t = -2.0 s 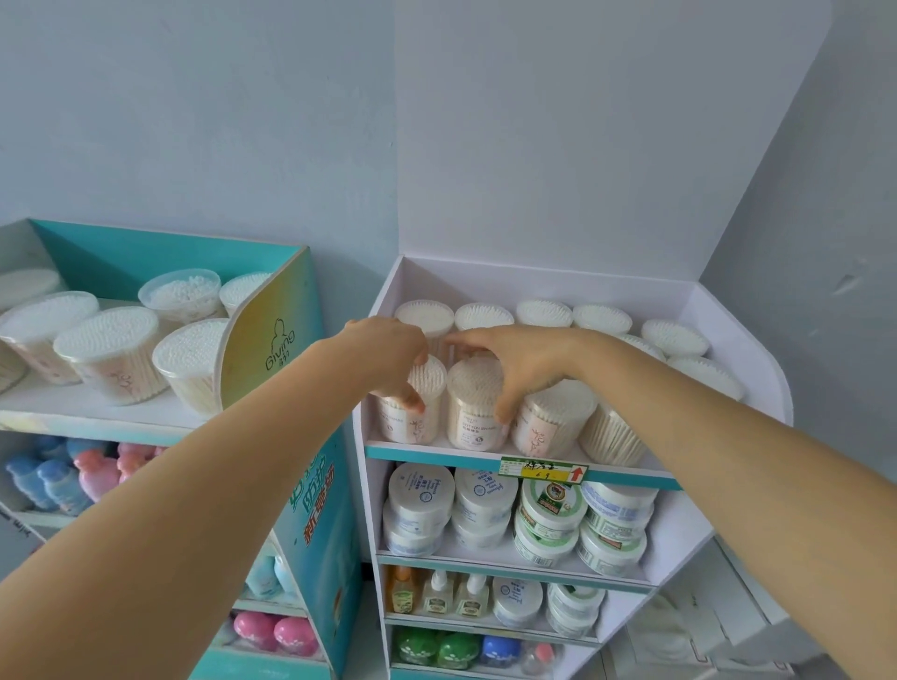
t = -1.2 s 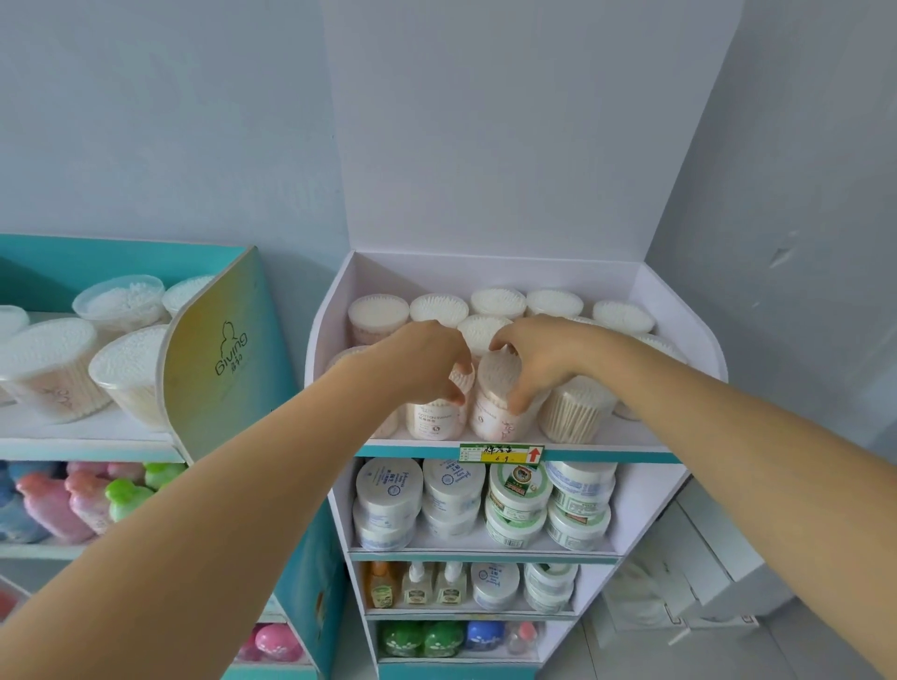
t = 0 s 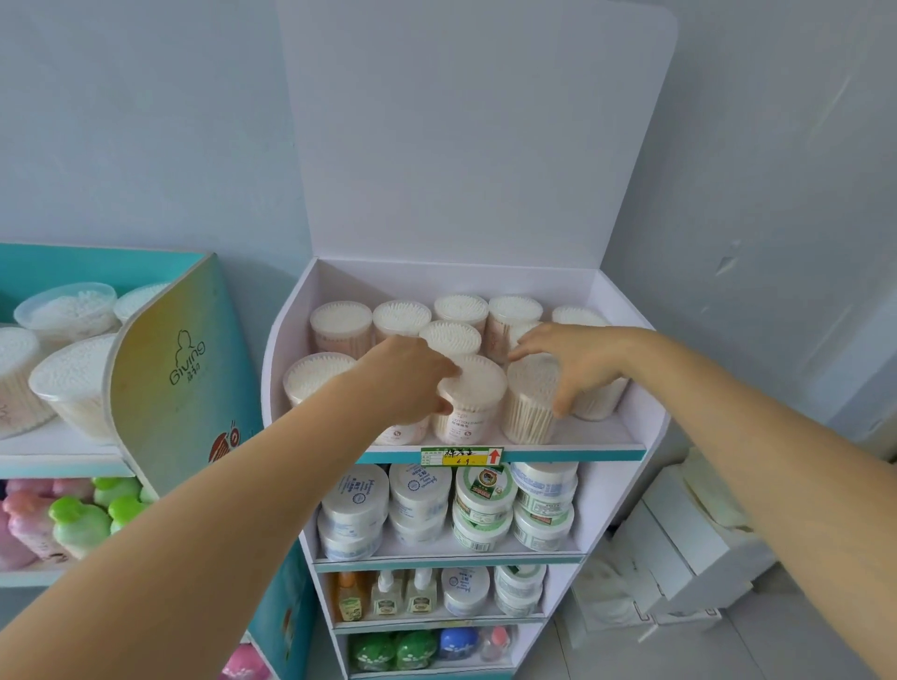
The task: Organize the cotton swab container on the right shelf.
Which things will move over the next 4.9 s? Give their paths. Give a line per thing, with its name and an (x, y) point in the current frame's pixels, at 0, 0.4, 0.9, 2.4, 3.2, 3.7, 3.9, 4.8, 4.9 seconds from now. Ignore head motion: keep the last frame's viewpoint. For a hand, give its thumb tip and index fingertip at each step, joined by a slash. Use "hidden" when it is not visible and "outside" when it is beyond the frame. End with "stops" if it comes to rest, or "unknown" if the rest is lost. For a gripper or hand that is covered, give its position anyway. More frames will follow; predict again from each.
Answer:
clear cotton swab tub: (598, 397) (598, 397) (598, 397) (605, 395) (622, 403) (616, 404) (619, 402) (614, 398) (586, 399)
left hand: (462, 393)/(471, 351) (460, 389)/(462, 359) (462, 385)/(465, 360) (562, 400)/(549, 368) (560, 402)/(549, 369) (557, 402)/(547, 370) (558, 402)/(546, 370) (556, 395)/(544, 370) (533, 374)/(525, 355)
right hand: (552, 419)/(506, 356) (519, 410)/(504, 341) (542, 417)/(498, 350) (571, 394)/(604, 363) (582, 400)/(587, 346) (616, 415)/(566, 363) (577, 409)/(594, 366) (585, 402)/(561, 344) (564, 372)/(549, 320)

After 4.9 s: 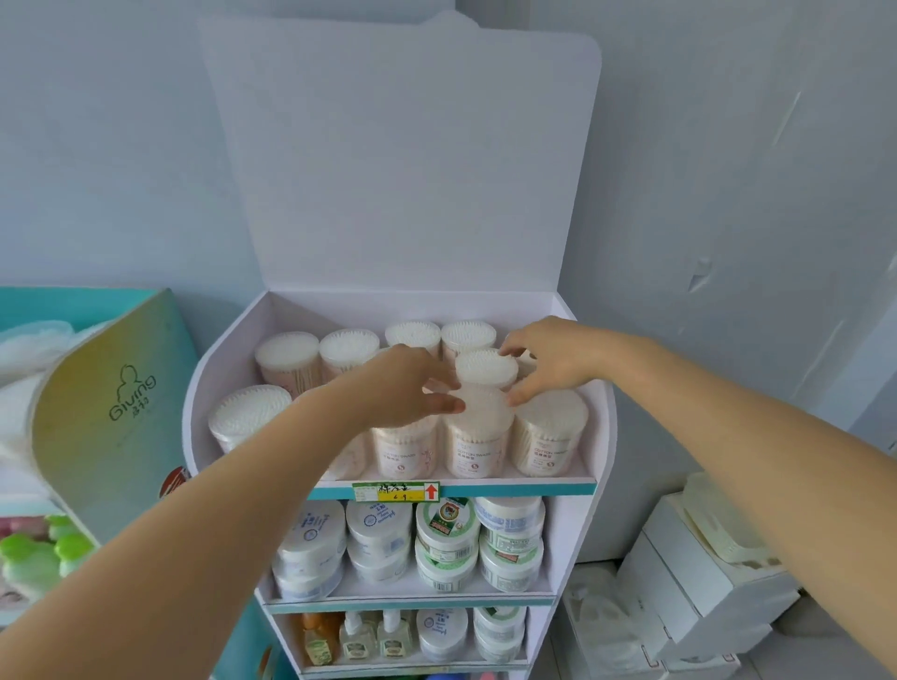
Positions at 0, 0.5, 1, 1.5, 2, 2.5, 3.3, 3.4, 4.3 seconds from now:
left hand: (465, 405)/(464, 385) (259, 368)/(269, 340) (257, 424)/(260, 346) (261, 423)/(270, 355) (260, 427)/(269, 372) (257, 428)/(271, 365) (257, 428)/(268, 372) stops
right hand: (503, 402)/(496, 348) (338, 357)/(341, 321) (263, 381)/(291, 343) (298, 385)/(271, 336) (308, 382)/(287, 328) (268, 372)/(280, 332) (361, 360)/(308, 320) (332, 361)/(308, 307) (353, 364)/(307, 319)

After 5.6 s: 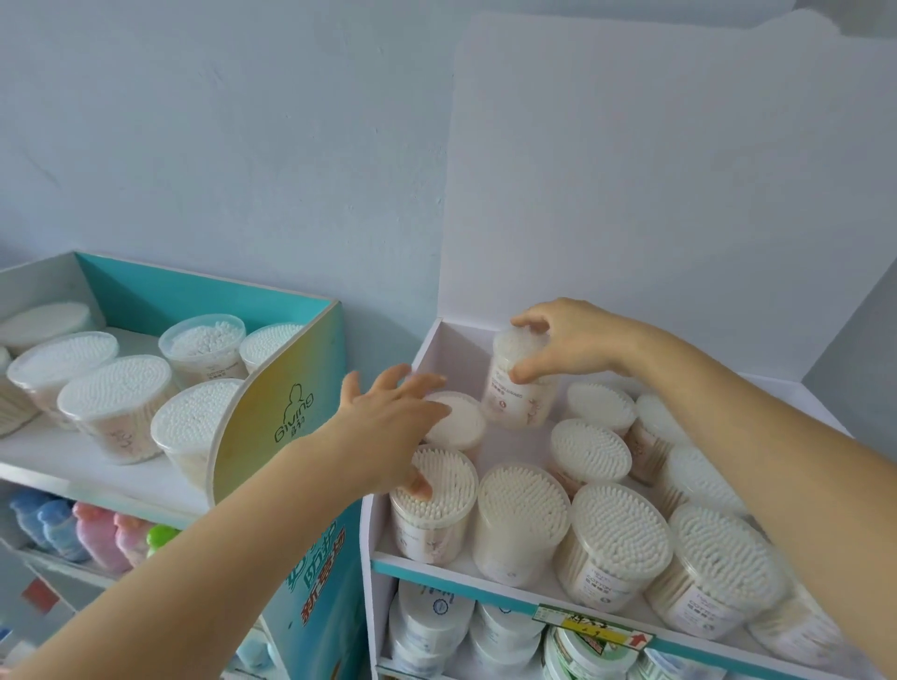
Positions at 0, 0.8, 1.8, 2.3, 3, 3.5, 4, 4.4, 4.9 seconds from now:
clear cotton swab tub: (520, 379) (552, 427) (589, 424) stops
clear cotton swab tub: (587, 454) (587, 454) (647, 441) (616, 435) (648, 349) (631, 386) (638, 450) (617, 457) (611, 455)
clear cotton swab tub: (600, 405) (600, 405) (600, 405) (600, 405) (600, 405) (600, 405) (600, 405) (600, 405) (585, 389)
left hand: (434, 488)/(460, 401) (495, 464)/(488, 411) (545, 430)/(537, 412) (544, 431)/(536, 410) (623, 357)/(617, 371) (633, 408)/(611, 372) (557, 453)/(544, 412) (566, 476)/(547, 408) (566, 480)/(543, 413)
right hand: (508, 374)/(507, 316) (526, 446)/(511, 377) (615, 416)/(632, 395) (632, 461)/(566, 399) (645, 290)/(600, 309) (602, 361)/(593, 324) (585, 427)/(616, 359) (569, 423)/(596, 386) (540, 391)/(584, 372)

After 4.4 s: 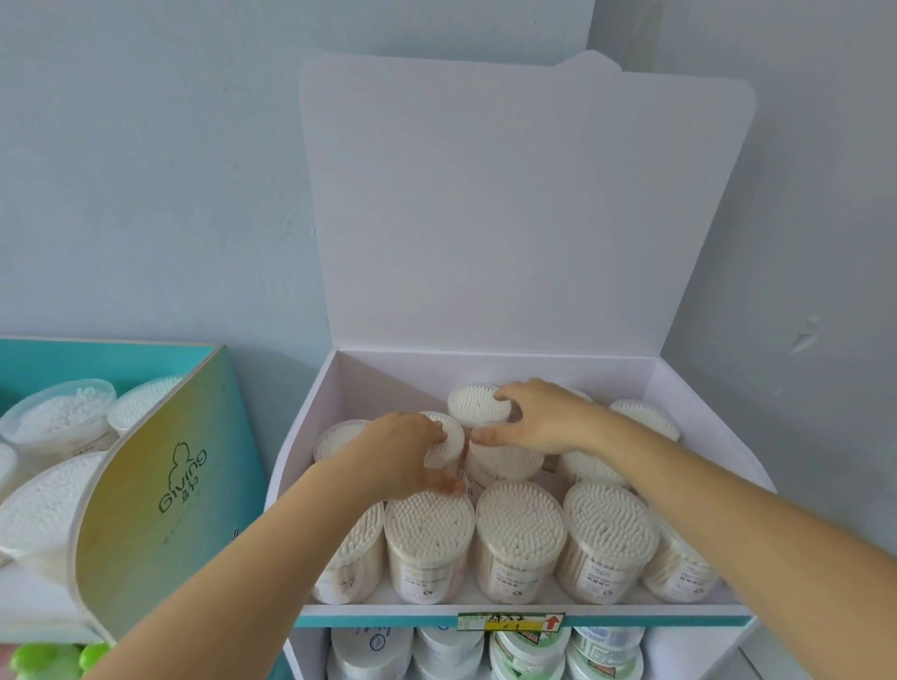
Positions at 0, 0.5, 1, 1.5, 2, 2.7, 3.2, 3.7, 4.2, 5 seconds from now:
clear cotton swab tub: (476, 408) (468, 403) (492, 362) (476, 380) (441, 384) (420, 381) (380, 419) stops
clear cotton swab tub: (589, 468) (589, 468) (589, 468) (589, 468) (589, 468) (589, 468) (589, 468) (600, 462) (584, 457) (665, 415)
left hand: (470, 483)/(449, 419) (470, 487)/(446, 425) (470, 480)/(491, 440) (465, 433)/(412, 359) (433, 415)/(441, 382) (414, 422)/(372, 328) (376, 395)/(367, 371) (516, 423)/(508, 401) (527, 464)/(509, 466) (644, 427)/(577, 394)
right hand: (466, 431)/(492, 390) (443, 404)/(483, 377) (483, 317)/(511, 325) (449, 348)/(460, 317) (471, 355)/(416, 283) (415, 388)/(416, 302) (401, 435)/(366, 331) (570, 474)/(572, 420) (568, 434)/(603, 403) (611, 345)/(603, 381)

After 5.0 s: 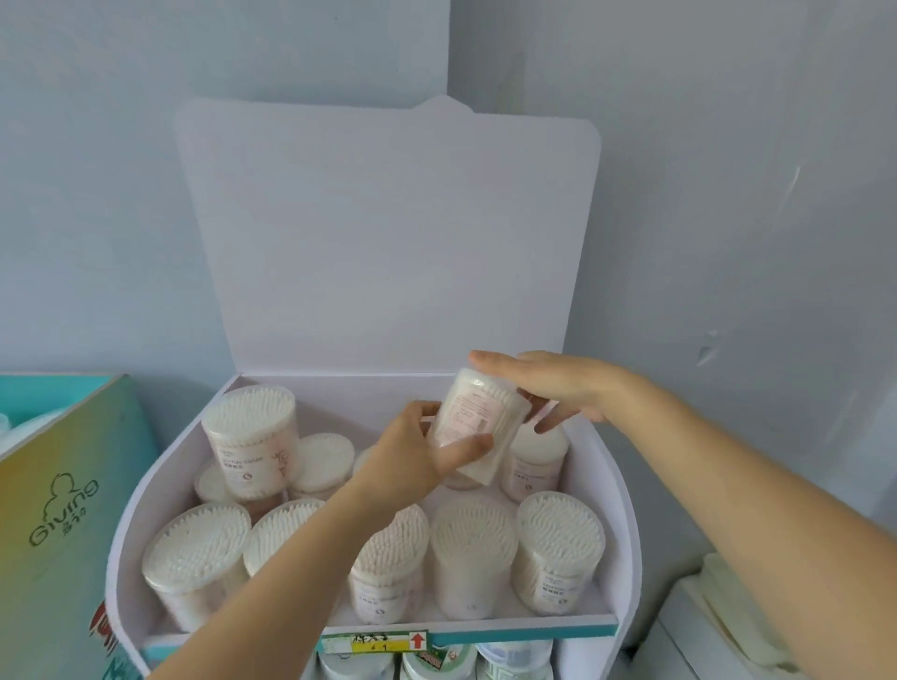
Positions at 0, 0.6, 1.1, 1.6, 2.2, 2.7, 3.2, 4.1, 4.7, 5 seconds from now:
clear cotton swab tub: (478, 425) (507, 405) (504, 433) (446, 466) (468, 466) (461, 472) stops
clear cotton swab tub: (456, 438) (456, 438) (456, 438) (456, 438) (456, 438) (456, 438) (456, 438) (495, 384) (461, 437) (396, 426)
clear cotton swab tub: (534, 457) (534, 457) (534, 457) (534, 457) (534, 457) (536, 459) (519, 476) stops
left hand: (496, 439)/(453, 410) (510, 423)/(475, 393) (416, 403)/(425, 379) (409, 461)/(425, 439) (469, 488)/(461, 443) (484, 483)/(460, 445) (484, 478)/(468, 445) (454, 468)/(462, 445) (327, 427)/(350, 397) (271, 411)/(308, 385)
right hand: (466, 362)/(478, 397) (482, 348)/(469, 339) (466, 403)/(489, 382) (411, 460)/(462, 422) (469, 461)/(468, 423) (521, 484)/(506, 422) (481, 440)/(488, 411) (482, 337)/(505, 346) (447, 439)/(438, 362) (392, 412)/(388, 364)

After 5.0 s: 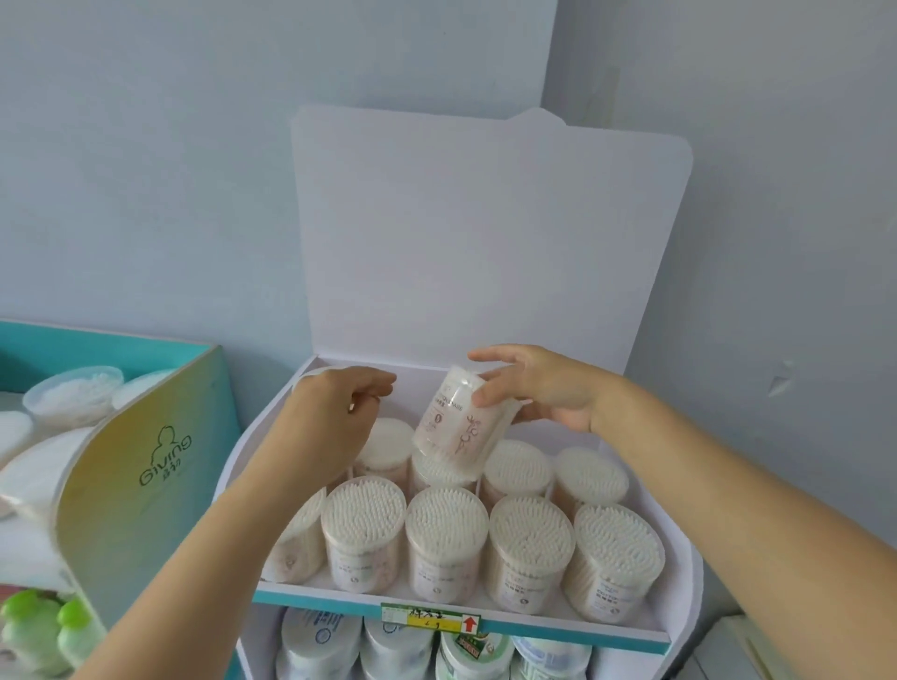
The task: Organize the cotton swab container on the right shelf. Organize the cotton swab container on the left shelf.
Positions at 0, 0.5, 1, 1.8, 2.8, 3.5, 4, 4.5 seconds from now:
clear cotton swab tub: (320, 376) (320, 376) (337, 416) (334, 419) (334, 419) hidden hidden hidden
clear cotton swab tub: (467, 419) (447, 407) (408, 429) (413, 426) (413, 426) hidden hidden hidden
left hand: (361, 392)/(393, 372) (425, 430)/(398, 378) (354, 411)/(342, 379) (298, 397)/(292, 359) outside outside outside outside
right hand: (470, 406)/(463, 361) (459, 423)/(427, 343) (395, 441)/(391, 361) (435, 388)/(414, 330) outside outside outside outside

